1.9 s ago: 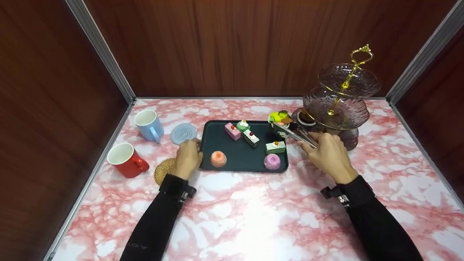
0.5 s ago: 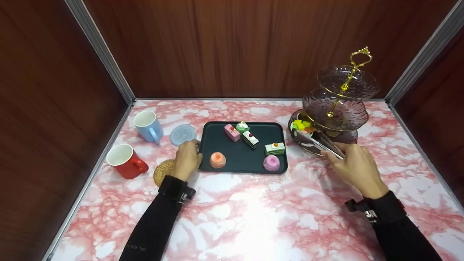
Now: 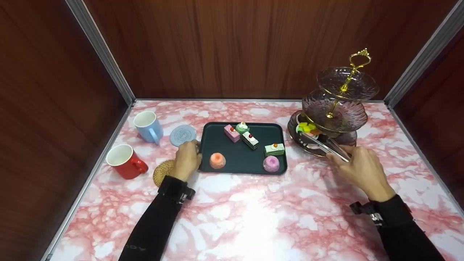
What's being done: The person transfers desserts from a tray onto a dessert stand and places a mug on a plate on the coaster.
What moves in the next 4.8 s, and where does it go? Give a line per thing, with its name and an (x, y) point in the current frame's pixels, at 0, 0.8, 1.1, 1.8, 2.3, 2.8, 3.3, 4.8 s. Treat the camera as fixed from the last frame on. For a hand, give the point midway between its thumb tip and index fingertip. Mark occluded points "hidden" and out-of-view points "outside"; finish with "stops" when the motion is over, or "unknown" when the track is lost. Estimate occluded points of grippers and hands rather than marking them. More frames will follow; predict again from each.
metal serving tongs: (326, 146) (338, 150) (339, 151) (338, 150) (339, 150) (342, 150) (348, 152) (327, 157)
fruit-topped tart: (307, 131) (318, 137) stops
right hand: (336, 149) (346, 158) (349, 160) (348, 160) (349, 156) (354, 153) (359, 153) (334, 161)

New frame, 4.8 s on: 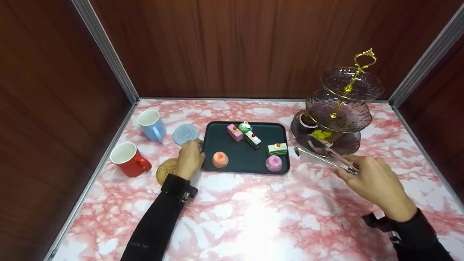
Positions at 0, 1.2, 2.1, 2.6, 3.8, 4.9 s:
metal serving tongs: (330, 157) (302, 166) (298, 165) (296, 165) (295, 162) (323, 121)
round pink-purple dessert: (274, 163) (274, 163) (272, 162) (270, 162) (268, 157) (297, 107)
right hand: (337, 161) (315, 174) (310, 173) (307, 173) (305, 168) (336, 128)

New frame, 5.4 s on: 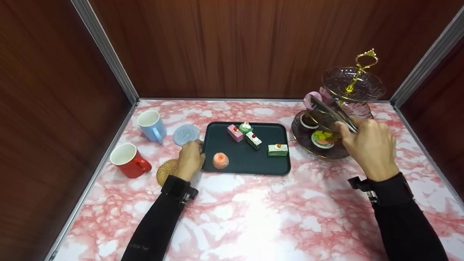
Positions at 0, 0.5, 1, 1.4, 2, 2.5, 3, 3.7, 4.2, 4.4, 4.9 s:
metal serving tongs: (335, 113) (338, 112) (339, 114) (334, 116) (309, 126) (287, 140) (269, 150) (256, 161) (248, 161) stops
round pink-purple dessert: (312, 101) (322, 102) (326, 106) stops
right hand: (346, 118) (352, 123) (352, 121) (348, 126) (322, 132) (301, 147) (283, 154) (268, 164) (262, 162) (259, 162) (257, 163)

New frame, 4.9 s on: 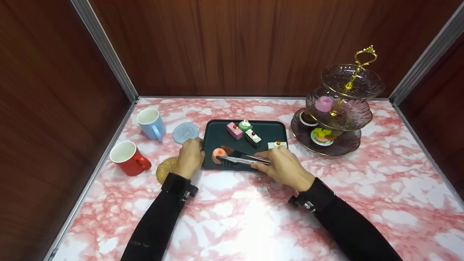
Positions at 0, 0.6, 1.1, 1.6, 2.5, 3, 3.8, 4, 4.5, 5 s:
metal serving tongs: (245, 157) (249, 156) (256, 153) (270, 148) (310, 133) (334, 126) (363, 126) (368, 127) (377, 125) (377, 121)
round orange dessert: (219, 156) (222, 153) (227, 148) (240, 141) (277, 119) (303, 107) (333, 107) (338, 108) (350, 107) (352, 105)
right hand: (257, 160) (261, 159) (267, 156) (282, 151) (322, 139) (347, 133) (376, 136) (382, 137) (392, 135) (389, 128)

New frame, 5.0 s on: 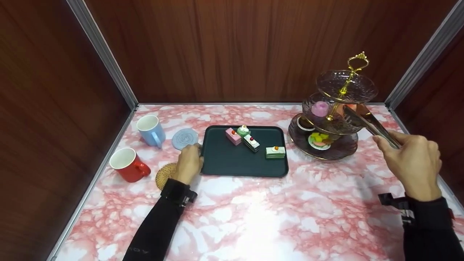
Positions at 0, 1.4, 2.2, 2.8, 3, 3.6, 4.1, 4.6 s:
metal serving tongs: (372, 125) (367, 125) (355, 127) (328, 132) (319, 132) (294, 136) (276, 136) (269, 139)
right hand: (384, 132) (379, 128) (367, 135) (340, 137) (332, 138) (306, 141) (289, 141) (281, 143)

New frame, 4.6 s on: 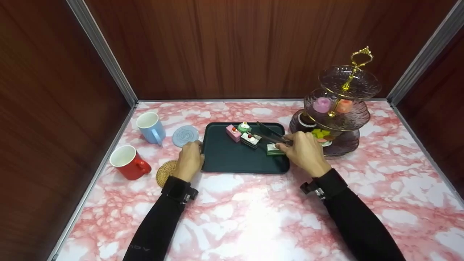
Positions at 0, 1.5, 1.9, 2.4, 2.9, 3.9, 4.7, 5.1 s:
metal serving tongs: (270, 136) (263, 135) (262, 134) (262, 135) (264, 133) (267, 133) (285, 131) (302, 131)
round green cream-topped cake: (244, 128) (243, 127) (244, 127) (242, 128) (243, 128) (248, 128) (261, 123) (274, 119)
right hand: (283, 140) (275, 138) (274, 137) (272, 137) (276, 136) (279, 137) (297, 135) (314, 134)

